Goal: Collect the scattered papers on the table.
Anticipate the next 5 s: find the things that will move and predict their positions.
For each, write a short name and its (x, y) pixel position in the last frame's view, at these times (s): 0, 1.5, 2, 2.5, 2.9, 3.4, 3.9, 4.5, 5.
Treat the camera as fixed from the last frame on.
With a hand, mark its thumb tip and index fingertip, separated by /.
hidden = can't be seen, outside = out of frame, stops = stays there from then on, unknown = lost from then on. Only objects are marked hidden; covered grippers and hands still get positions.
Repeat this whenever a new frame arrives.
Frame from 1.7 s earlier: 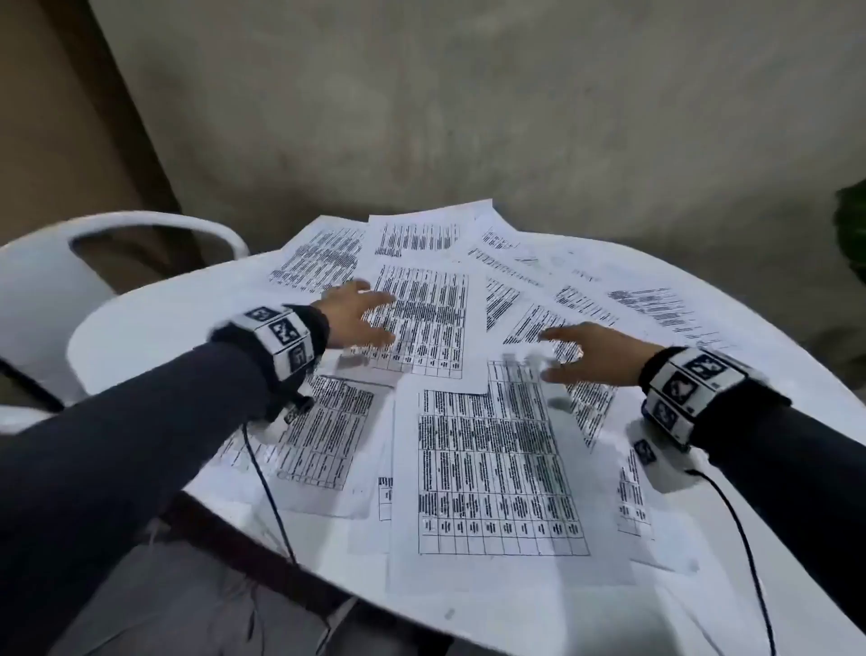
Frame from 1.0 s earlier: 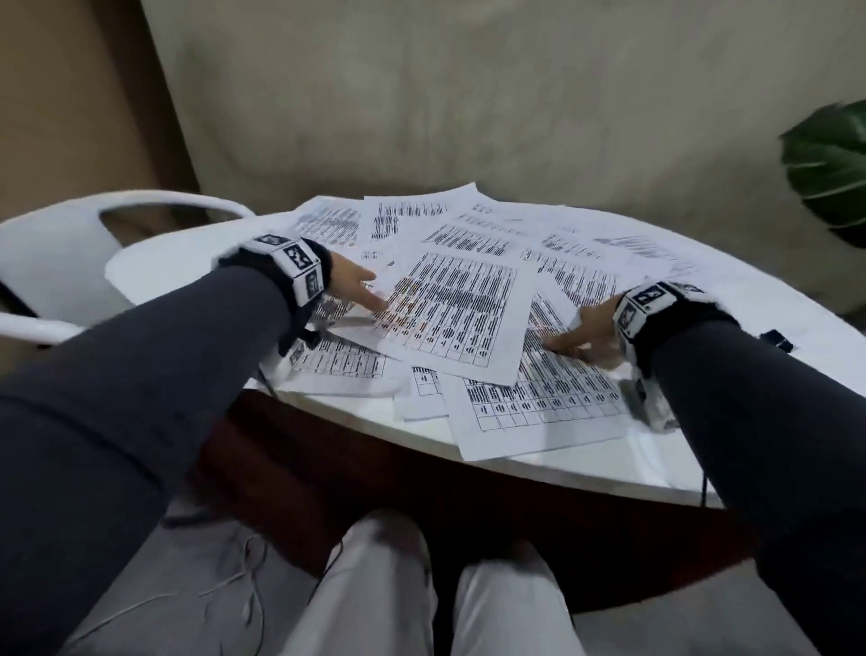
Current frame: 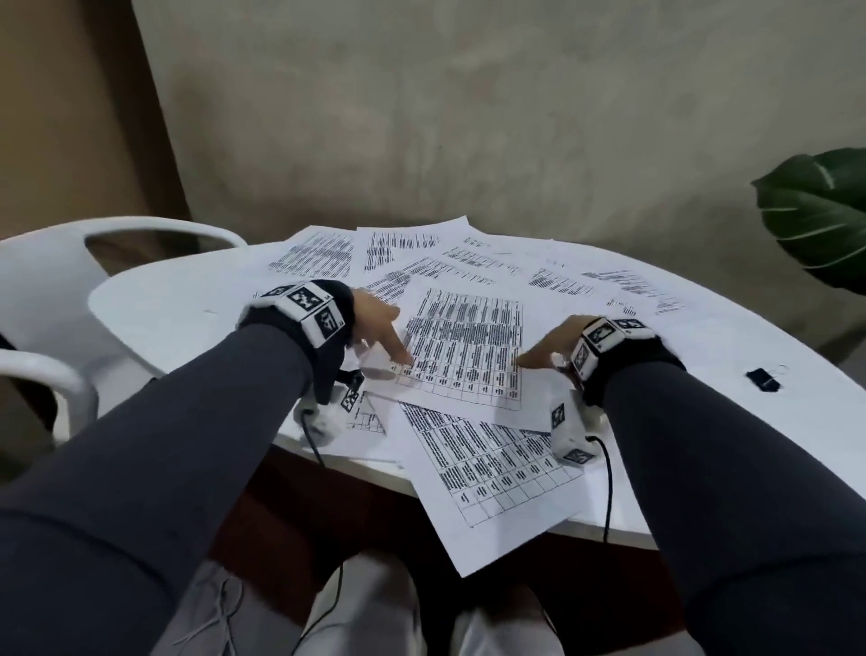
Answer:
stack of printed papers: (463, 349) (464, 329) (454, 331) (455, 330) (441, 293) (400, 242) (427, 143) (454, 166) (512, 136)
printed table sheet: hidden hidden hidden hidden (553, 369) (525, 371) (543, 388) stops
left hand: (407, 359)/(394, 307) (383, 321)/(365, 333) (373, 339)/(375, 345) (374, 335)/(378, 321) (346, 304)/(365, 274) (316, 239)/(317, 191) (308, 152)/(312, 89) (357, 147)/(356, 138) (403, 125)/(390, 132)
right hand: (525, 370)/(525, 358) (525, 337)/(530, 333) (531, 347)/(539, 350) (521, 337)/(554, 314) (572, 354)/(586, 348) (528, 369)/(562, 363) (487, 173)/(520, 184) (511, 190)/(517, 200) (532, 205)/(576, 243)

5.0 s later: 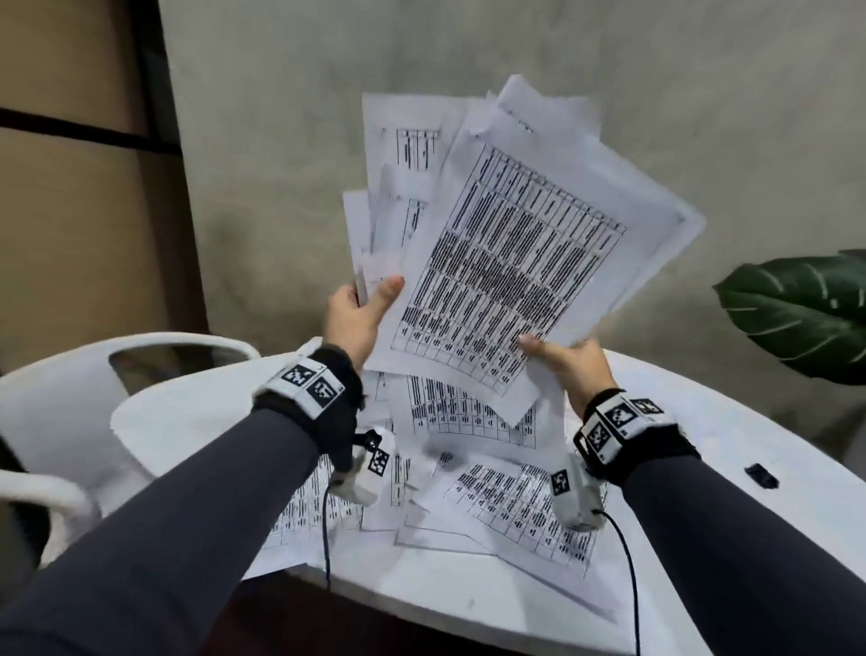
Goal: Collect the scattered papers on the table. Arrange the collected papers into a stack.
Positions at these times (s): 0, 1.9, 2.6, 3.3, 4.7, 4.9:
stack of printed papers: (494, 277) (338, 476) (318, 424) (367, 439) (377, 445) (378, 447)
printed table sheet: (521, 511) (507, 489) (529, 441) (501, 451) (513, 411) (505, 412)
left hand: (406, 274)/(394, 276) (291, 453)/(271, 449) (259, 412)/(259, 414) (318, 411)/(301, 415) (325, 425)/(312, 427) (326, 423)/(312, 424)
right hand: (515, 331)/(558, 358) (512, 482)/(566, 491) (578, 421)/(599, 385) (509, 404)/(519, 409) (528, 398)/(559, 391) (524, 411)/(560, 398)

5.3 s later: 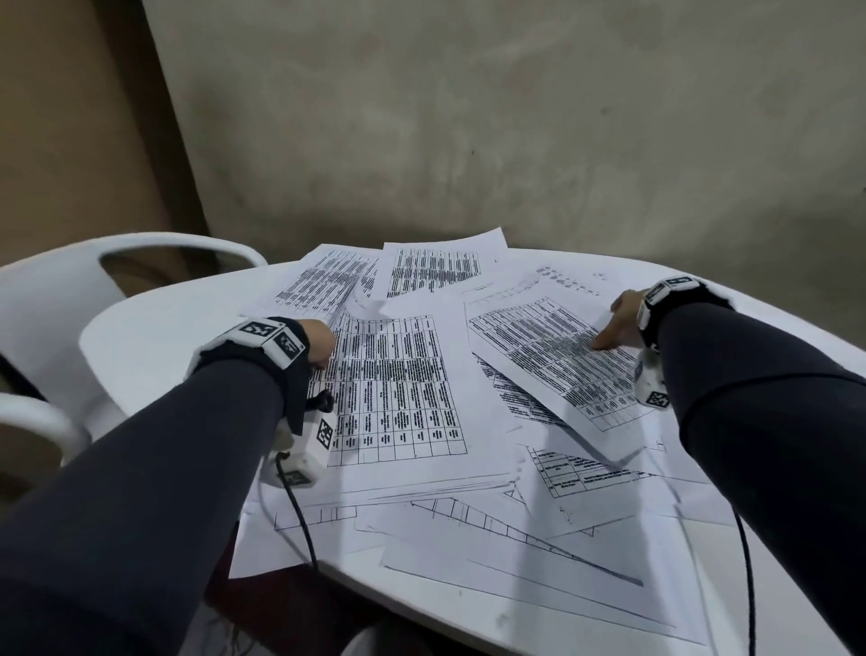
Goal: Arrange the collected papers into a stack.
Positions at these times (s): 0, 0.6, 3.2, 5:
stack of printed papers: (392, 383) (391, 382) (394, 372) (416, 392)
printed table sheet: (562, 358) (590, 379) (585, 385) (579, 386)
left hand: (327, 357)/(317, 354) (323, 352)/(309, 350) (314, 382)/(296, 372) (340, 413)/(322, 404)
right hand: (579, 351)/(615, 329) (628, 366)/(654, 343) (600, 444)/(649, 444) (642, 446)/(611, 410)

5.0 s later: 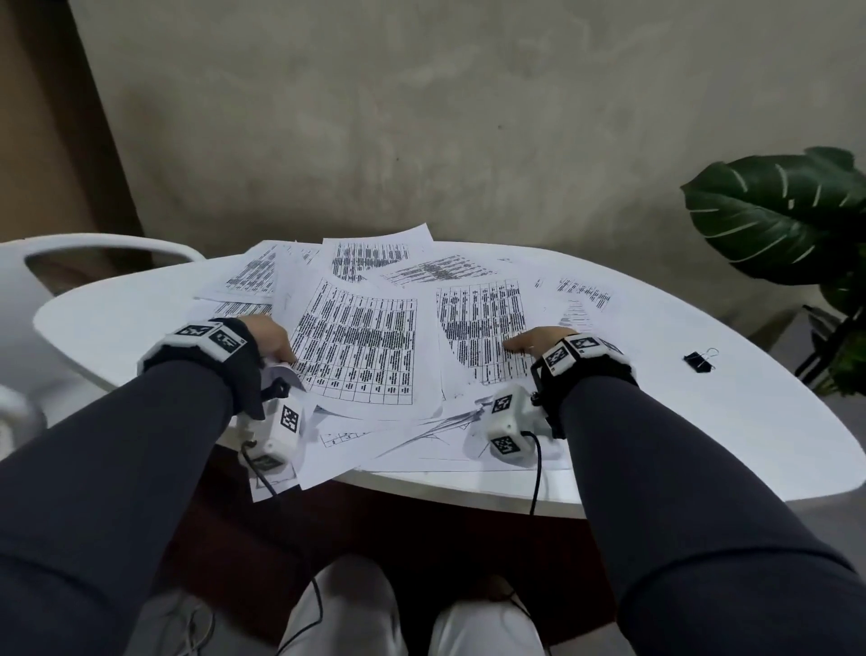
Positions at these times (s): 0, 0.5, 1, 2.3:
stack of printed papers: (359, 345) (360, 344) (361, 343) (384, 220)
printed table sheet: (483, 329) (472, 308) (479, 268) hidden
right hand: (527, 364)/(508, 345) (477, 336)/(487, 341) (515, 287)/(523, 290) (446, 265)/(459, 257)

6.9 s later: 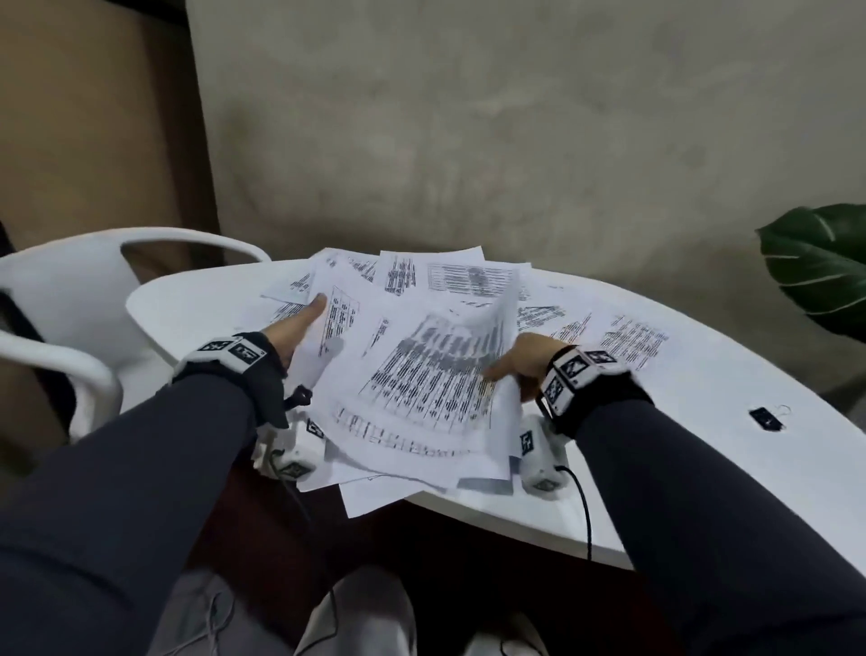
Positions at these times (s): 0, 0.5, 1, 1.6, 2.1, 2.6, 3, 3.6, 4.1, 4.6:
stack of printed papers: (413, 379) (439, 297) (491, 215) (469, 264) (327, 354) (361, 374) (400, 288) (447, 255) (350, 218) (353, 298)
left hand: (342, 295)/(329, 324) (345, 327)/(355, 305) (424, 225)/(401, 218) (429, 245)/(399, 221) (298, 328)/(268, 330) (304, 350)/(284, 362) (345, 268)/(343, 253) (408, 246)/(337, 192) (314, 228)/(294, 231) (321, 288)/(306, 293)
right hand: (482, 379)/(505, 375) (479, 319)/(502, 330) (545, 230)/(562, 239) (529, 208)/(563, 203) (500, 340)/(512, 343) (451, 361)/(451, 347) (469, 277)/(475, 299) (478, 304)/(491, 304) (470, 304)/(480, 295) (427, 298)/(457, 298)

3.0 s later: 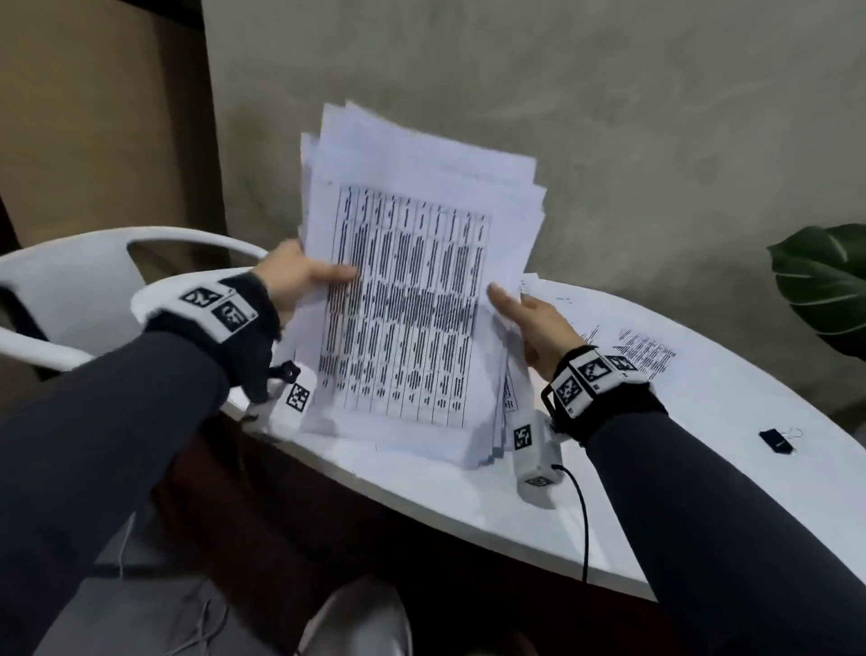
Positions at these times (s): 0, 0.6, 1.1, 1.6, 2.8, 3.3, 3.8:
stack of printed papers: (409, 298) (457, 266) (358, 224) (359, 304) (352, 344) (363, 365) (374, 387)
printed table sheet: (484, 289) (484, 289) (484, 289) (474, 284) (503, 347) (466, 341) (469, 380)
left hand: (354, 276)/(352, 261) (419, 256)/(348, 199) (322, 234)/(302, 236) (327, 294)/(312, 298) (298, 334)/(286, 338) unknown
right hand: (478, 289)/(484, 310) (488, 317)/(500, 316) (478, 315)/(488, 306) (433, 306)/(462, 306) (524, 369)/(568, 390) (510, 378)/(551, 380) (510, 346)/(550, 352)

